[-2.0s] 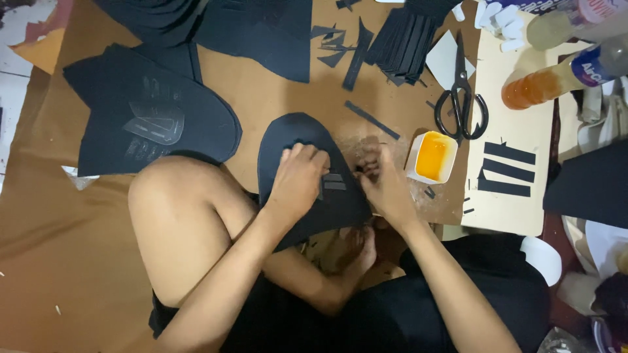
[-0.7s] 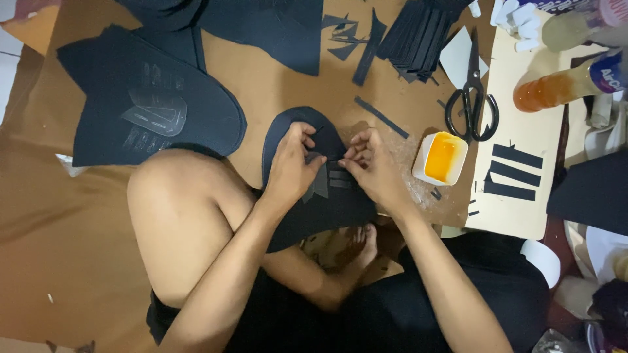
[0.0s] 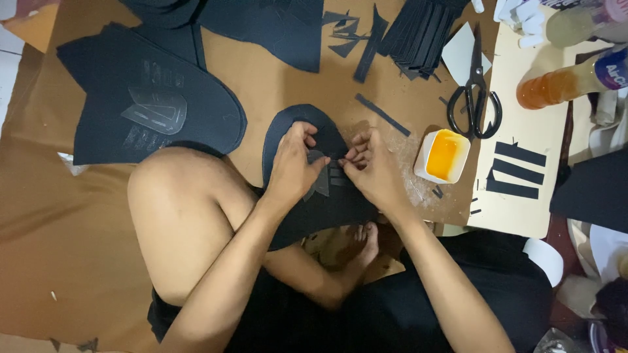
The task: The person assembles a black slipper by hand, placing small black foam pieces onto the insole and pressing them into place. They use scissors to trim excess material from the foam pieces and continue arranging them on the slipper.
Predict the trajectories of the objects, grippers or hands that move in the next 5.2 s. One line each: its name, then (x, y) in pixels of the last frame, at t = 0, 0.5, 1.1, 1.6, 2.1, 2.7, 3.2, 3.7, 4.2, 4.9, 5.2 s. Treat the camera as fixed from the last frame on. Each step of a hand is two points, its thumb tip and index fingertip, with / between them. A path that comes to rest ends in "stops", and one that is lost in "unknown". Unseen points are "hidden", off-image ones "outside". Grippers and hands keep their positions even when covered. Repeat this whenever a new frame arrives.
small black foam piece: hidden hidden hidden hidden (346, 145) (338, 153) stops
left hand: (324, 163)/(314, 135) (328, 166)/(316, 136) (328, 165)/(314, 133) (328, 162)/(311, 130) (337, 157)/(339, 153) (317, 151)/(321, 147) (319, 157)/(320, 153) (321, 154)/(320, 151) (331, 152)/(319, 150) stops
right hand: (341, 164)/(355, 143) (349, 157)/(365, 135) (342, 159)/(359, 142) (347, 159)/(359, 141) (351, 141)/(363, 120) (344, 152)/(356, 140) (345, 153)/(356, 144) (344, 153)/(354, 143) (344, 152)/(356, 144) (351, 154)/(363, 140) (344, 155)/(359, 142)

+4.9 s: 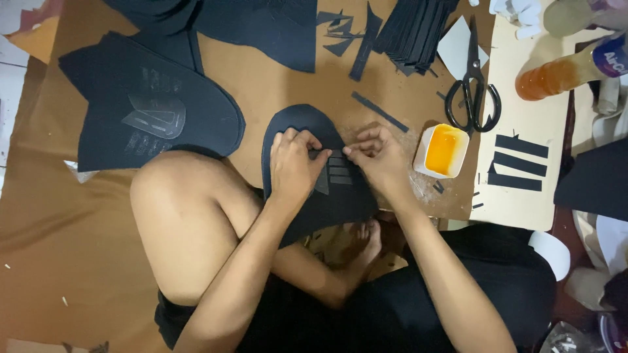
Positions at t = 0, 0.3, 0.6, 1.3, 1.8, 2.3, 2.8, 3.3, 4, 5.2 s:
small black foam piece: (337, 153) (335, 153) (335, 153) (334, 153) (333, 155) (334, 155) (335, 155) (334, 155) (334, 154) (328, 163)
left hand: (327, 153)/(316, 149) (326, 154)/(316, 150) (323, 152)/(315, 151) (314, 166)/(320, 155) (328, 189)/(332, 168) (339, 190)/(332, 165) (307, 171)/(317, 153) (312, 172)/(316, 157) (313, 178)/(328, 162) (275, 154)/(256, 138)
right hand: (349, 151)/(361, 137) (342, 153)/(356, 139) (346, 148)/(358, 138) (337, 147)/(354, 138) (335, 152)/(350, 137) (334, 150)/(351, 135) (348, 143)/(356, 131) (340, 154)/(337, 139) (331, 152)/(337, 135) (347, 162)/(352, 139)

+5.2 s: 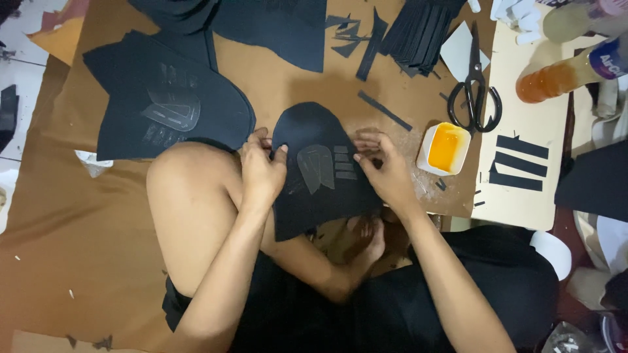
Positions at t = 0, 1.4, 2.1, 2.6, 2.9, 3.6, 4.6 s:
black slipper upper panel: (320, 171) (322, 139) (317, 134) stops
small black foam piece: (341, 150) (341, 150) (341, 150) (330, 144) (329, 140) (329, 141) (326, 147)
left hand: (283, 148)/(266, 133) (333, 80)/(346, 68) (329, 205)/(320, 168) (332, 198)/(326, 165) (329, 189)/(319, 160) (306, 186)/(312, 162) (317, 165)/(326, 157)
right hand: (353, 155)/(358, 134) (344, 164)/(349, 154) (341, 165)/(344, 157) (338, 162)/(341, 150) (338, 165)/(337, 148) stops

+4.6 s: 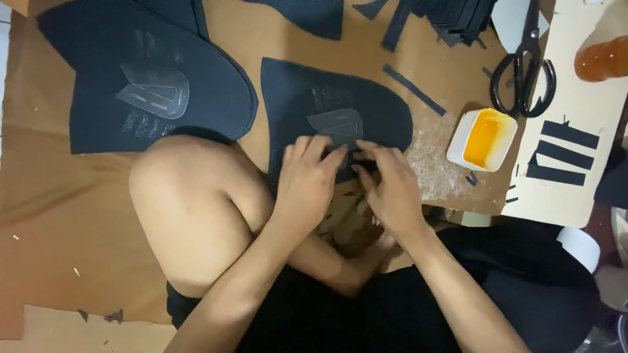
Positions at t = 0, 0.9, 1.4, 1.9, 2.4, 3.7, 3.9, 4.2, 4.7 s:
left hand: (333, 162)/(344, 153) (343, 183)/(341, 181) (326, 205)/(321, 204) (321, 210)/(321, 206) (320, 208)/(323, 202) (323, 208)/(323, 206) (323, 207)/(324, 203) stops
right hand: (360, 168)/(359, 143) (377, 153)/(392, 124) (350, 165)/(357, 145) (347, 160)/(353, 145) (348, 162)/(355, 144) (348, 160)/(357, 143) (357, 167)/(368, 145) (348, 165)/(358, 146) (350, 162)/(357, 141)

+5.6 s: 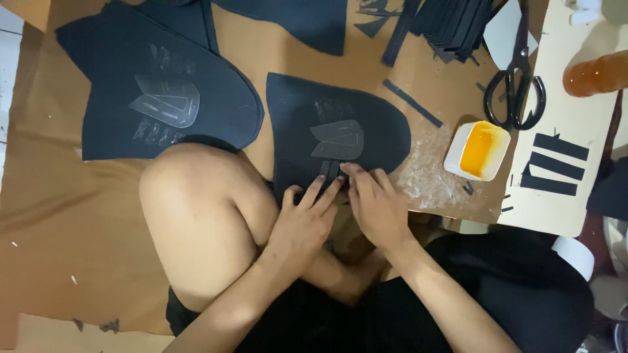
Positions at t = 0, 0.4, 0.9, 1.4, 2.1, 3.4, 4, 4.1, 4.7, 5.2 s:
small black foam piece: hidden hidden (343, 209) (352, 194) (354, 173) stops
left hand: (329, 215)/(330, 209) (323, 216)/(325, 211) (340, 213)/(338, 207) (349, 200)/(348, 192) (341, 190)/(351, 184) (338, 199)/(354, 178) (345, 206)/(360, 179) (331, 204)/(344, 176) (343, 205)/(348, 170) (345, 214)/(346, 174)
right hand: (352, 179)/(349, 172) (361, 188)/(350, 173) (365, 202)/(370, 180) (362, 204)/(365, 179) (364, 174)/(376, 160) (365, 172)/(382, 167) (375, 164)/(386, 161) (379, 164)/(391, 163) (357, 170)/(376, 159) (350, 181)/(353, 164)

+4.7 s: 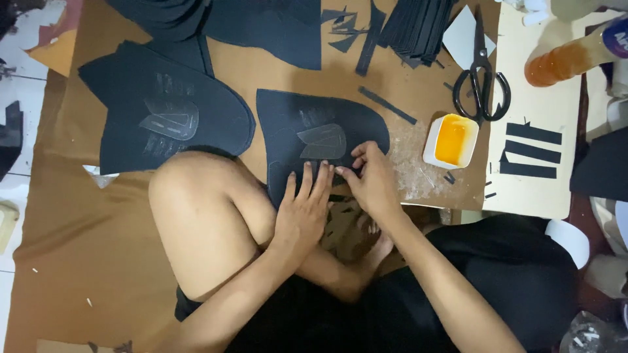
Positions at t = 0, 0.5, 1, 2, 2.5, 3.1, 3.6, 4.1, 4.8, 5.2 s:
black slipper upper panel: (319, 140) (319, 142) (321, 145) (321, 143) (320, 143) (322, 142) (321, 145) (332, 156) (318, 117) (297, 122)
left hand: (331, 200)/(332, 168) (334, 209)/(331, 172) (333, 222)/(334, 179) (328, 232)/(325, 187) (317, 199)/(323, 168) (322, 168)/(325, 147) (316, 106)/(315, 100) (337, 117)/(336, 110) (274, 73)/(283, 73) (277, 83)/(259, 63)
right hand: (341, 168)/(356, 156) (335, 178)/(336, 162) (345, 198)/(356, 165) (348, 195)/(351, 161) (339, 197)/(328, 173) (354, 194)/(361, 157) (378, 194)/(394, 167) (386, 194)/(408, 170) (402, 138)/(414, 108) (398, 133)/(405, 108)

